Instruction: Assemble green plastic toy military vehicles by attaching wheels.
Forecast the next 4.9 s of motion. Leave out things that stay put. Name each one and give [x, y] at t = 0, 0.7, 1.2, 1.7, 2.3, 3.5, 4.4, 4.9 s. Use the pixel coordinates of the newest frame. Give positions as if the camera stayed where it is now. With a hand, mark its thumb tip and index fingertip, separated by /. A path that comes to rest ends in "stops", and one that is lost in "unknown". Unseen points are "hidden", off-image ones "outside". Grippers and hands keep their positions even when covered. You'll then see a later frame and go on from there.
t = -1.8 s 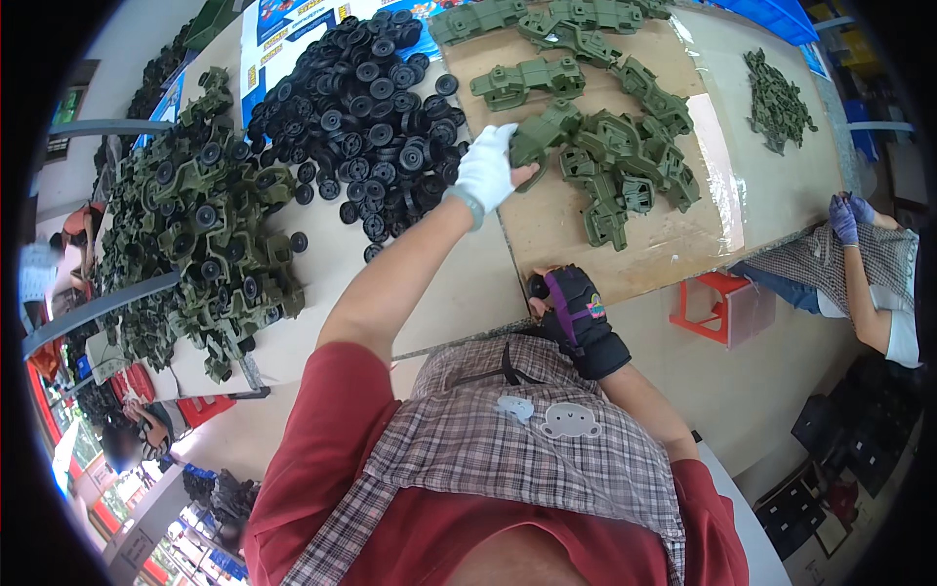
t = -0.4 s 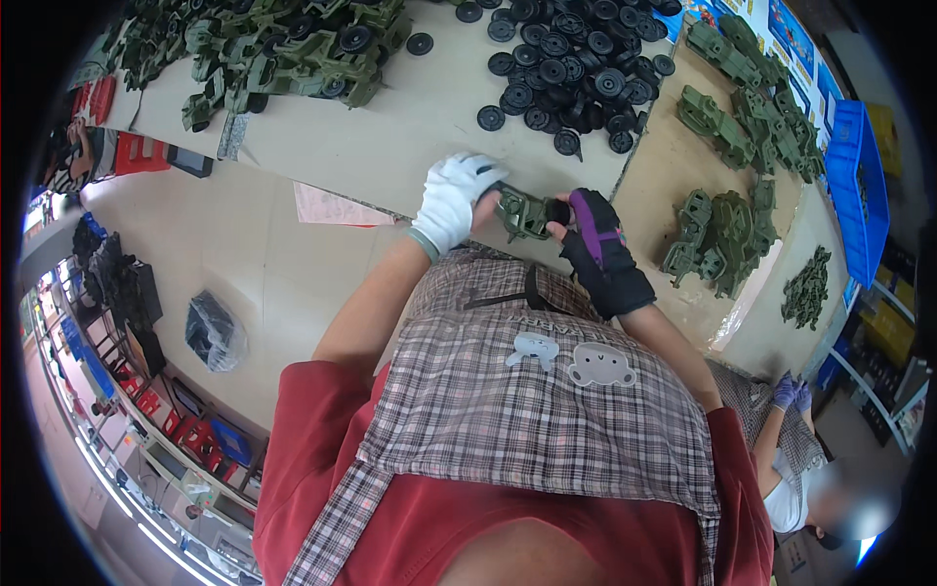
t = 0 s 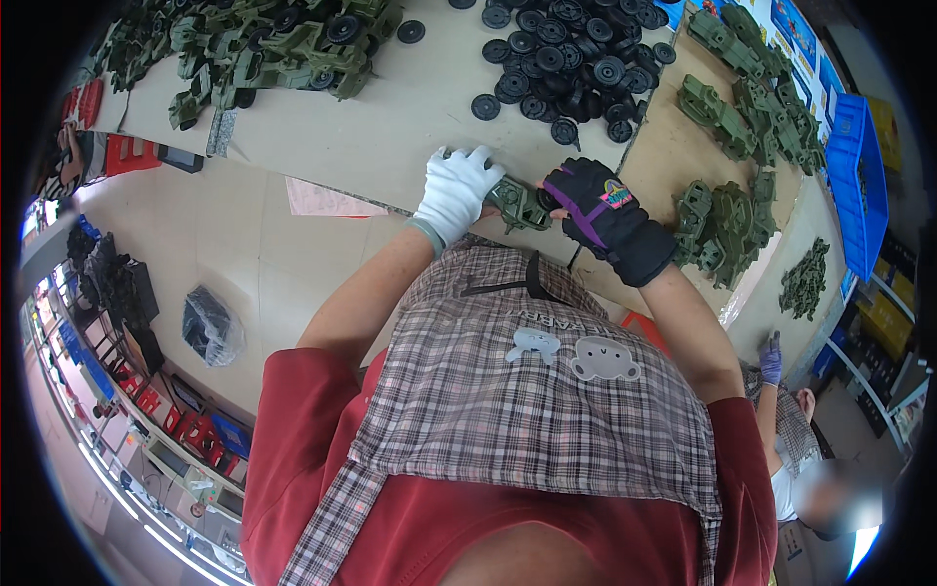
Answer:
green toy vehicle body: [514, 202] [511, 205] [508, 203] [506, 204] [489, 189] [501, 182] [494, 194] [489, 194]
black plastic wheel: [548, 198] [543, 209] hidden hidden [511, 228] [509, 244] [467, 224] [438, 212]
black plastic wheel: [564, 130] [564, 130] [564, 130] [564, 130] [562, 131] [520, 171] [507, 159] [500, 153]
left hand: [488, 207]/[501, 170] [484, 200]/[494, 170] [483, 194]/[489, 176] [485, 187]/[489, 179] [469, 173]/[489, 117] [518, 208]/[478, 155] [526, 224]/[504, 175] [485, 181]/[502, 182]
right hand: [557, 213]/[543, 184] [548, 227]/[543, 195] [536, 178]/[541, 164] [525, 191]/[529, 176] [551, 151]/[565, 139] [529, 145]/[532, 131] [480, 146]/[485, 133] [532, 155]/[527, 142]

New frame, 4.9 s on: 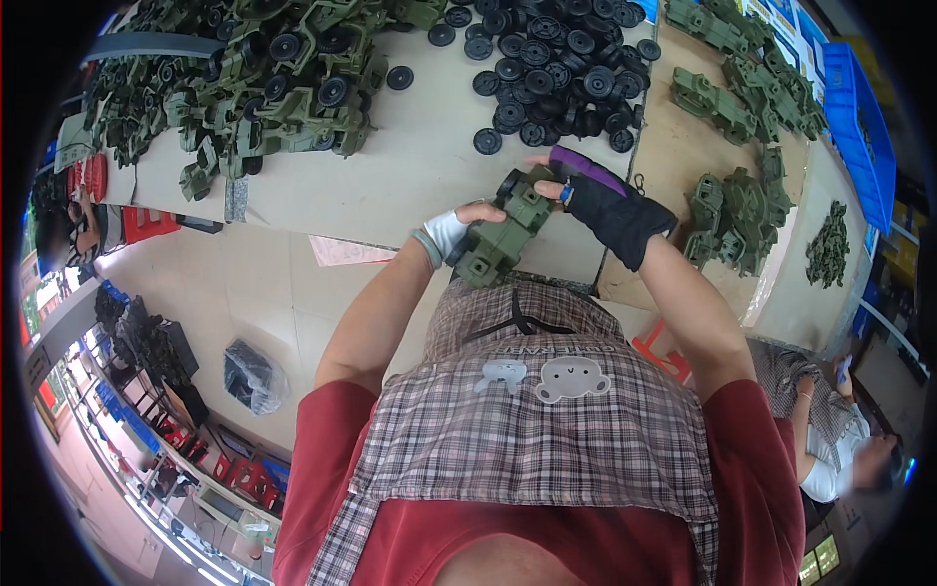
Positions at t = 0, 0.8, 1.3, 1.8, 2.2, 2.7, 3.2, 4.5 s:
green toy vehicle body: [505, 227] [520, 204] [536, 219] [534, 221] [525, 224] [524, 219] [477, 197] [507, 202]
black plastic wheel: [488, 141] [532, 175] [562, 201] [550, 213] [539, 215] [526, 217] [513, 219] [521, 244]
black plastic wheel: [398, 78] [398, 78] [398, 78] [398, 78] [398, 78] [398, 78] [399, 82] [524, 172]
left hand: [499, 215]/[517, 212] [509, 235]/[499, 185] [516, 235]/[514, 208] [516, 237]/[514, 205] [516, 241]/[515, 206] [515, 242]/[515, 208] [453, 231]/[433, 196] [531, 245]/[501, 198]
right hand: [539, 184]/[532, 170] [490, 143]/[476, 124] [561, 196]/[556, 188] [550, 201]/[544, 183] [525, 204]/[525, 183] [518, 205]/[516, 183] [405, 96]/[408, 78] [535, 183]/[515, 150]

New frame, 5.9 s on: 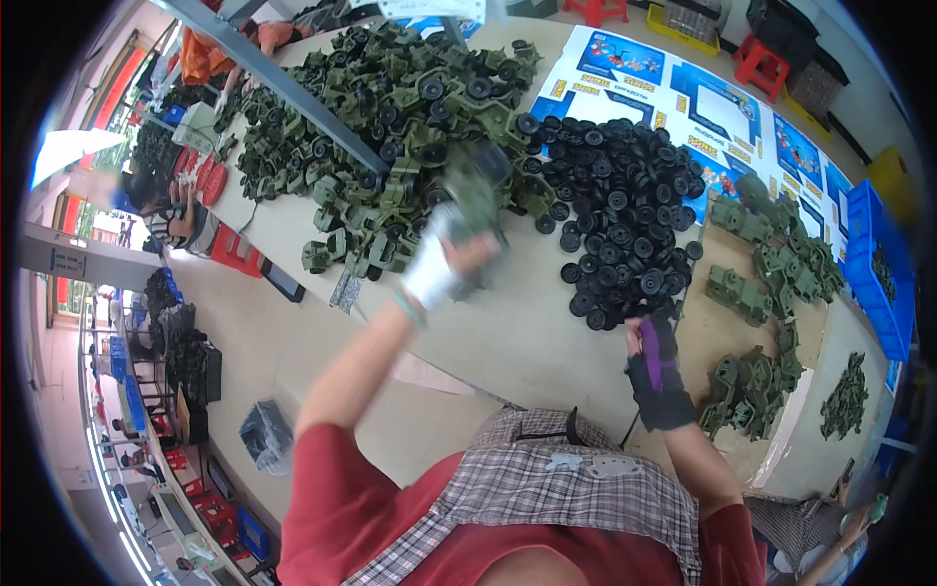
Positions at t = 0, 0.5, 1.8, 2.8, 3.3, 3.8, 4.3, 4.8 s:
green toy vehicle body: hidden [753, 405] [592, 358] [596, 389] stops
black plastic wheel: hidden hidden [658, 310] [624, 384] [604, 384] hidden hidden hidden
left hand: [496, 248]/[480, 218] [461, 201]/[457, 166] [573, 381]/[582, 332] [567, 396]/[575, 372] [573, 394]/[578, 376] [579, 393]/[579, 375] stops
right hand: [631, 334]/[631, 326] [743, 406]/[758, 396] [650, 330]/[664, 318] [627, 399]/[628, 371] [608, 399]/[605, 376] [591, 372]/[592, 356] [587, 376]/[590, 361] [584, 386]/[582, 366]

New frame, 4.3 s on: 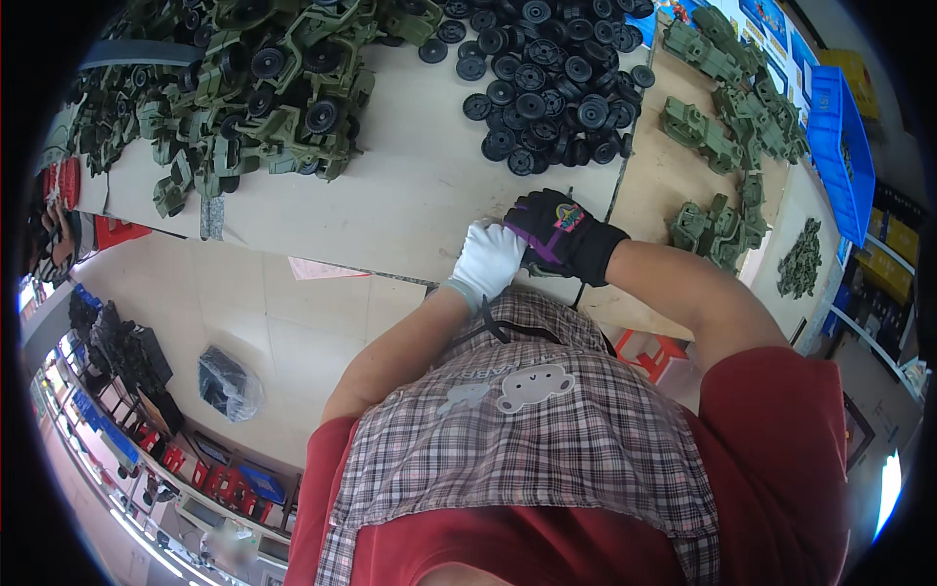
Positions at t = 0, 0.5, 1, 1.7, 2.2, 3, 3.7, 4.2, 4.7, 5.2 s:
green toy vehicle body: [530, 261] [534, 258] [491, 217] [502, 231] [503, 233] [504, 259] [502, 229] [502, 236] [500, 229] [454, 214]
black plastic wheel: hidden hidden [503, 262] [517, 278] [517, 276] [521, 285] [520, 277] [521, 285] [512, 279] hidden
black plastic wheel: [603, 151] [603, 151] [602, 146] [526, 210] [521, 210] [518, 208] [516, 207] [518, 206] [521, 205] [442, 174]
left hand: [515, 270]/[510, 245] [515, 265]/[511, 243] [481, 230]/[472, 186] [517, 255]/[466, 206] [518, 254]/[470, 205] [520, 266]/[491, 229] [519, 256]/[469, 207] [516, 262]/[471, 215] [514, 254]/[475, 201] [444, 226]/[422, 190]
right hand: [523, 239]/[523, 219] [521, 251]/[514, 227] [616, 139]/[634, 134] [532, 205]/[526, 193] [525, 199]/[526, 182] [480, 238]/[474, 225] [496, 154]/[497, 149] [501, 186]/[495, 156] [508, 162]/[510, 141] [567, 164]/[569, 141]

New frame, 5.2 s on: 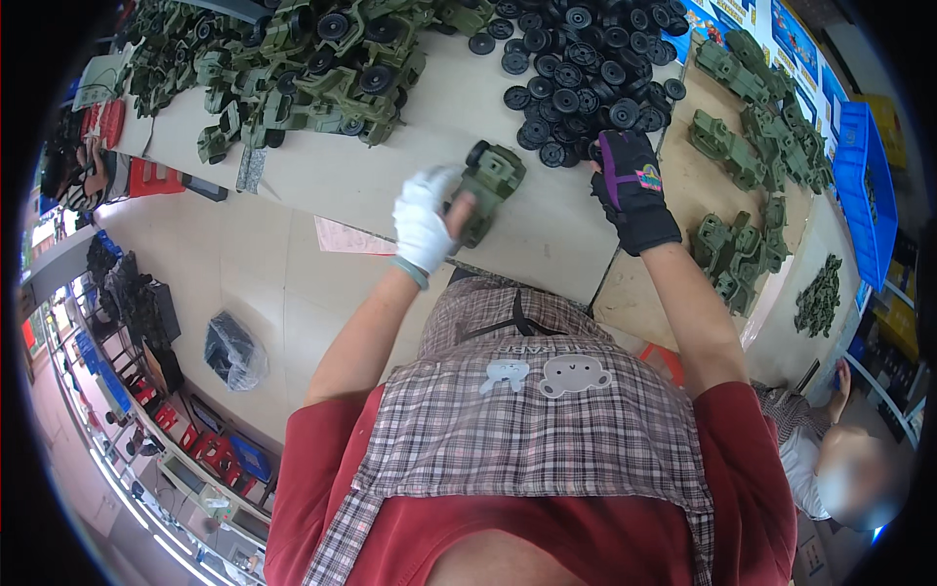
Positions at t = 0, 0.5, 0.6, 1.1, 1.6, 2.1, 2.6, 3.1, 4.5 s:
green toy vehicle body: [483, 193] [535, 231] [536, 232] [533, 230] [536, 227] [519, 229] [521, 230] [521, 229] [513, 205]
black plastic wheel: [597, 149] [585, 228] [592, 222] [561, 229] [567, 225] hidden hidden hidden [520, 256]
left hand: [472, 205]/[456, 166] [493, 251]/[521, 207] [500, 246]/[523, 203] [505, 231]/[516, 202] [509, 229]/[519, 203] [495, 234]/[505, 198] [502, 233]/[510, 206] [497, 232]/[509, 200] [526, 232]/[491, 180]
right hand: [597, 163]/[601, 140] [589, 242]/[588, 228] [592, 236]/[594, 214] [576, 243]/[558, 216] [575, 242]/[562, 206] [527, 209]/[526, 195] [534, 219]/[531, 198] [541, 206]/[543, 192] [531, 200]/[524, 170]

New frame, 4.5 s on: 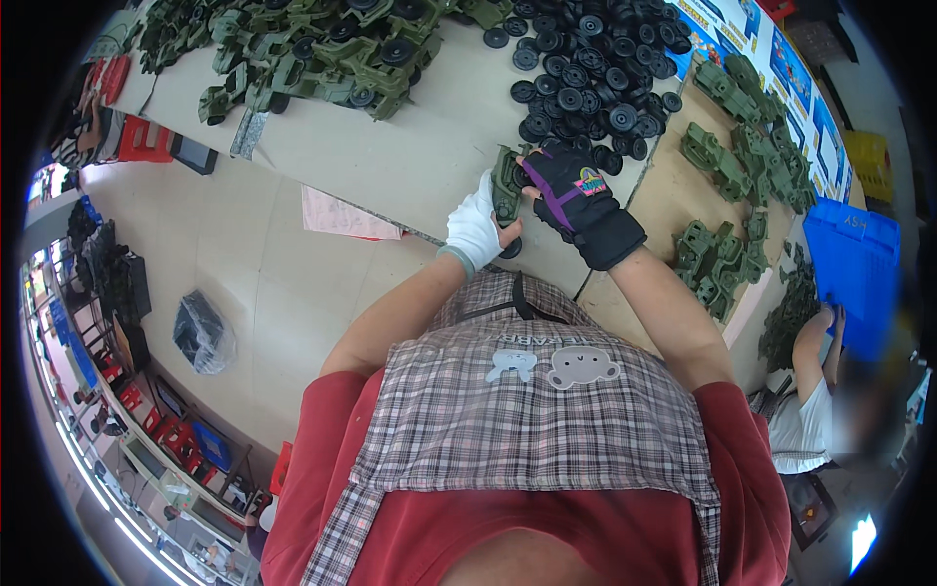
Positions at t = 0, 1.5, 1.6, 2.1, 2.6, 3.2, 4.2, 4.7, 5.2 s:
green toy vehicle body: [508, 195] [493, 193] [493, 184] outside hidden hidden hidden hidden hidden
green toy vehicle body: hidden hidden hidden hidden [727, 291] [719, 285] [522, 212] [561, 210] [566, 228]
black plastic wheel: [509, 246] [472, 240] [459, 227] hidden hidden hidden hidden hidden hidden
black plastic wheel: [526, 173] [492, 160] [487, 146] hidden hidden hidden hidden hidden hidden
black plastic wheel: hidden hidden hidden hidden hidden hidden [600, 157] [627, 229] [601, 229]
left hand: [517, 224]/[488, 169] [496, 210]/[486, 170] [484, 197]/[493, 164] outside outside [535, 212]/[557, 184] [500, 235]/[495, 195] [540, 226]/[548, 185] [522, 239]/[543, 205]
right hand: [527, 190]/[524, 161] [569, 126]/[567, 115] [614, 163]/[611, 157] [621, 268]/[620, 267] [703, 305]/[722, 303] [706, 292]/[721, 288] [611, 173]/[617, 158] [627, 238]/[635, 229] [603, 250]/[603, 217]

